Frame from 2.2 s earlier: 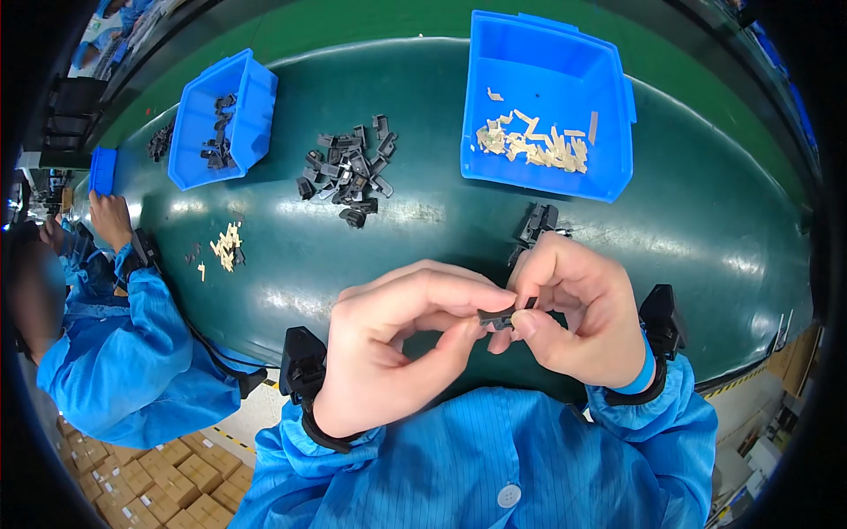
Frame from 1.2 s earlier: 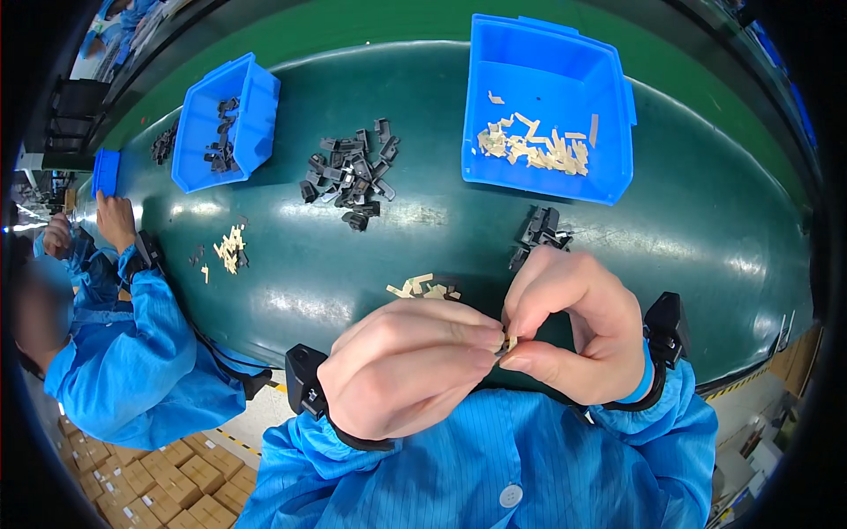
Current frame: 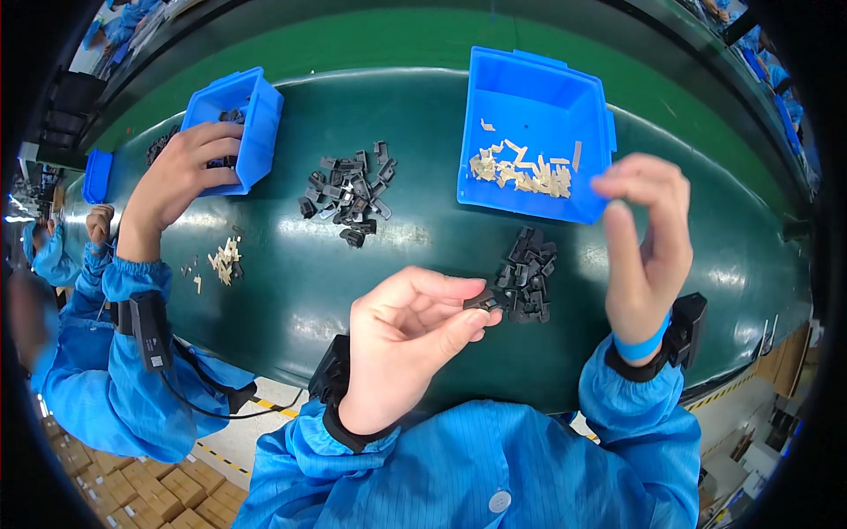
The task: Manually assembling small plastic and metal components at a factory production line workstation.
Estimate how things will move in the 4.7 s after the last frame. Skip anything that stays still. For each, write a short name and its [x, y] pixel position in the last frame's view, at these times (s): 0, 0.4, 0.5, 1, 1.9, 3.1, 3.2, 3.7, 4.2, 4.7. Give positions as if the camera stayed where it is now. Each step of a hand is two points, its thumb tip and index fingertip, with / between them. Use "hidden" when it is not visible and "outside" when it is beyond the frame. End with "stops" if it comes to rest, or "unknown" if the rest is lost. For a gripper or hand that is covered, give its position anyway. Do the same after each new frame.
black plastic housing: [482, 303] [497, 311] [501, 317] [503, 330] [524, 320] hidden hidden hidden hidden hidden
tan-backed flex circuit strip: hidden hidden hidden hidden hidden hidden hidden [466, 303] [489, 316] [483, 308]
left hand: [480, 313]/[469, 288] [486, 328]/[480, 297] [489, 332]/[483, 300] [497, 349]/[483, 311] [510, 344]/[502, 325] [429, 304]/[427, 282] [432, 305]/[430, 284] [441, 308]/[438, 305] [466, 319]/[466, 293] [479, 318]/[478, 307]
right hand: [598, 214]/[595, 195] [492, 338]/[512, 301] [498, 338]/[520, 307] [525, 346]/[534, 327] [528, 320]/[520, 316] [555, 240]/[559, 246] [552, 240]/[556, 247] [510, 286]/[515, 295] [501, 316]/[512, 315] [506, 311]/[522, 299]

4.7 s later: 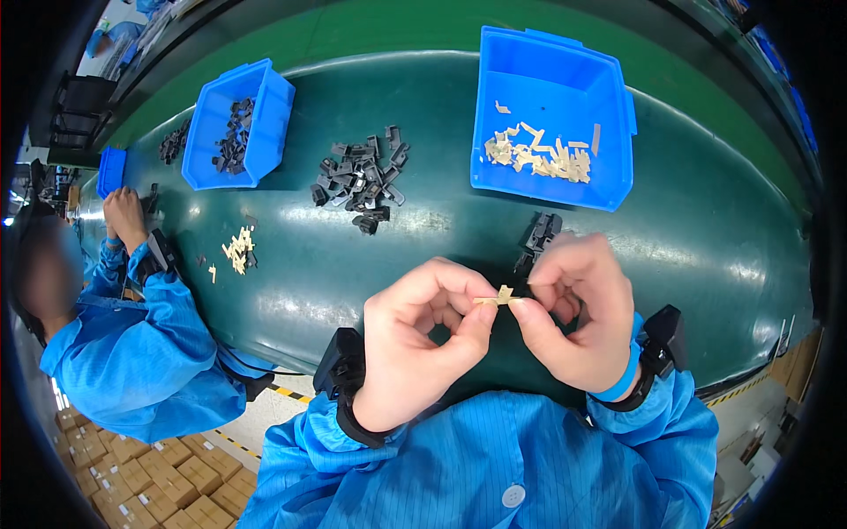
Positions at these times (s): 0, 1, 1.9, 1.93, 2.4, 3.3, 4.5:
black plastic housing: hidden hidden hidden hidden hidden [526, 248] [524, 305]
tan-backed flex circuit strip: [498, 298] [503, 297] [492, 259] [490, 259] [531, 250] [622, 230] [549, 301]
left hand: [493, 308]/[492, 296] [491, 309]/[493, 297] [475, 268]/[481, 276] [477, 268]/[483, 276] [508, 269]/[519, 258] [512, 247]/[510, 237] [488, 311]/[496, 308]
right hand: [521, 301]/[538, 288] [526, 286]/[527, 281] [512, 288]/[515, 276] [512, 286]/[514, 274] [546, 254]/[558, 248] [621, 231]/[622, 224] [540, 312]/[562, 301]

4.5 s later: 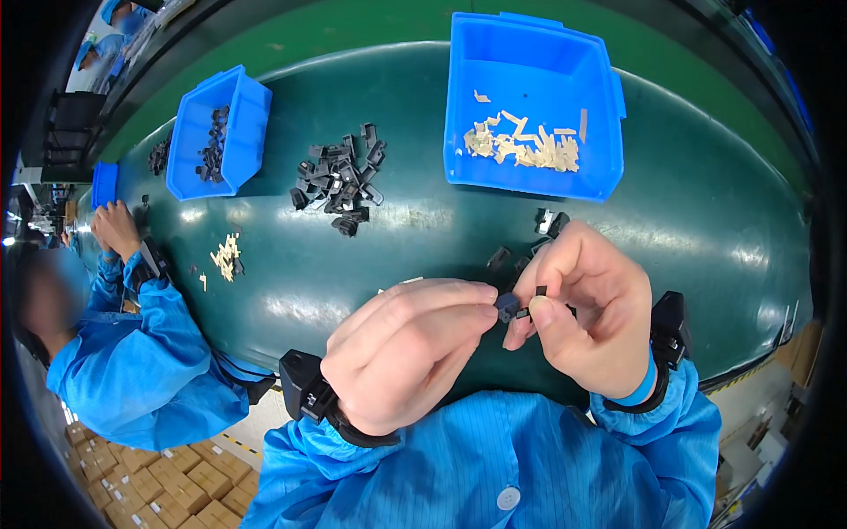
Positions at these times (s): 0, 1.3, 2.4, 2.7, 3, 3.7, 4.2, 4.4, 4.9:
black plastic housing: [507, 307] [509, 313] [494, 331] [496, 335] [496, 333] [498, 337] [497, 326] [496, 319] [469, 296]
tan-backed flex circuit strip: [533, 302] [527, 304] [523, 318] [527, 322] [527, 321] [508, 354] [504, 336] [501, 322] [492, 309]
left hand: [471, 313]/[475, 312] [476, 322]/[478, 316] [491, 353]/[499, 310] [494, 356]/[505, 316] [497, 355]/[502, 317] [490, 346]/[490, 336] [486, 349]/[485, 331] [481, 333]/[483, 321] [481, 308]/[469, 285]
right hand: [525, 314]/[548, 301] [518, 314]/[546, 301] [516, 334]/[525, 320] [523, 340]/[527, 328] [518, 342]/[527, 327] [515, 350]/[526, 324] [503, 341]/[510, 329] [504, 327]/[511, 320] [598, 161]/[587, 146]

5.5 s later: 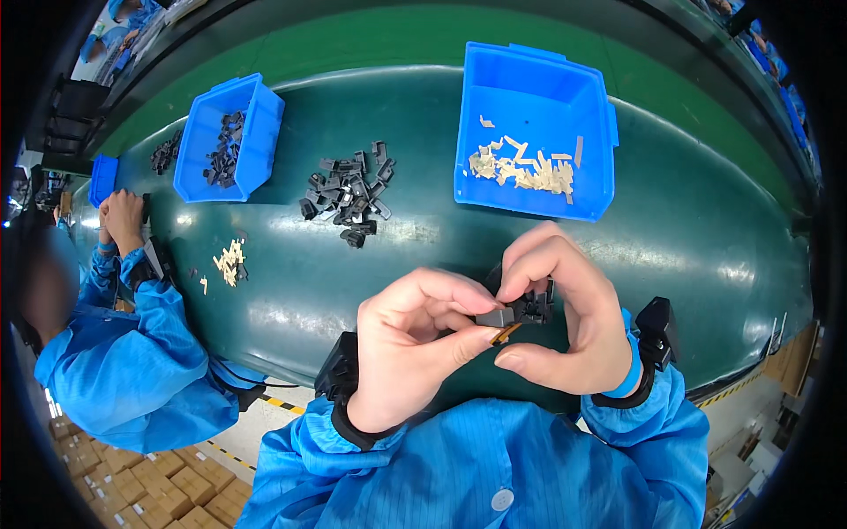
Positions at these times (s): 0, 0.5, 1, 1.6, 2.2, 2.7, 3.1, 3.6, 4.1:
black plastic housing: [495, 317] [514, 334] [511, 325] [518, 310] [505, 125] [530, 151] [530, 151] [528, 150] hidden
left hand: [496, 329]/[468, 302] [501, 344]/[500, 315] [498, 335]/[479, 302] [505, 331]/[496, 312] [488, 128]/[487, 91] [416, 315]/[415, 296] [415, 318]/[413, 303] outside outside
right hand: [499, 353]/[511, 299] [528, 357]/[542, 325] [513, 333]/[531, 317] [528, 312]/[523, 310] [553, 255]/[552, 254] [553, 261]/[553, 258] [581, 243]/[585, 239] [549, 144]/[537, 135] [561, 154]/[554, 141]

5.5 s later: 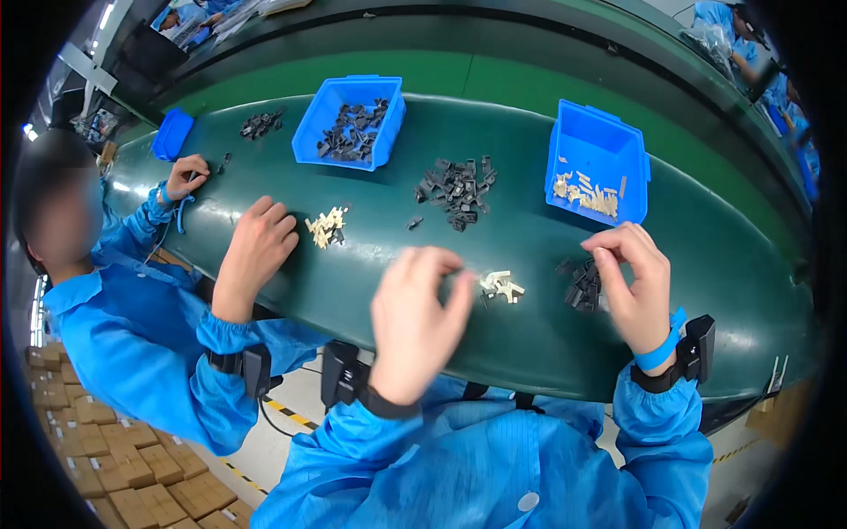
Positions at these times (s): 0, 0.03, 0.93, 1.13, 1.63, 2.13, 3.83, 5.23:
left hand: [462, 277]/[454, 271] [439, 268]/[429, 263] [396, 214]/[399, 210] [384, 215]/[390, 212] [377, 223]/[380, 222] [415, 231]/[412, 222] [474, 288]/[481, 275] [493, 284]/[491, 264]
right hand: [602, 248]/[596, 246] [606, 250]/[600, 249] [610, 215]/[605, 215] [603, 220]/[598, 221] [606, 225]/[603, 227] [621, 221]/[616, 222] [552, 321]/[585, 268] [522, 288]/[522, 274]

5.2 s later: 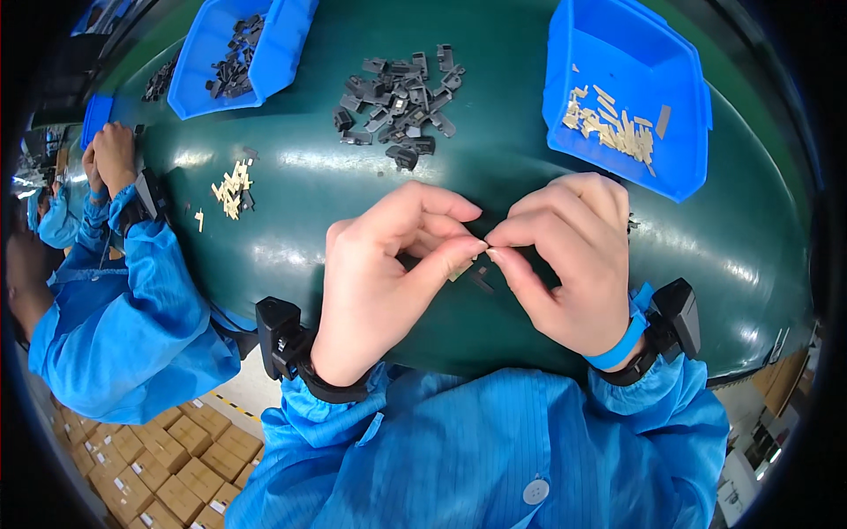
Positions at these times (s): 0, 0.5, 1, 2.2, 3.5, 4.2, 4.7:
tan-backed flex circuit strip: hidden [473, 242] [520, 265] [570, 261] [553, 289] [742, 217] [741, 317]
left hand: [465, 242]/[461, 213] [450, 248]/[468, 233] [512, 270]/[500, 259] [547, 276]/[556, 256] [528, 276]/[526, 270] [577, 83]/[586, 76] [693, 338]/[733, 303]
right hand: [509, 249]/[511, 234] [542, 271]/[550, 258] [534, 275]/[546, 264] [570, 269]/[587, 264] [573, 273]/[575, 271] [734, 223]/[736, 197] [737, 334]/[732, 292]

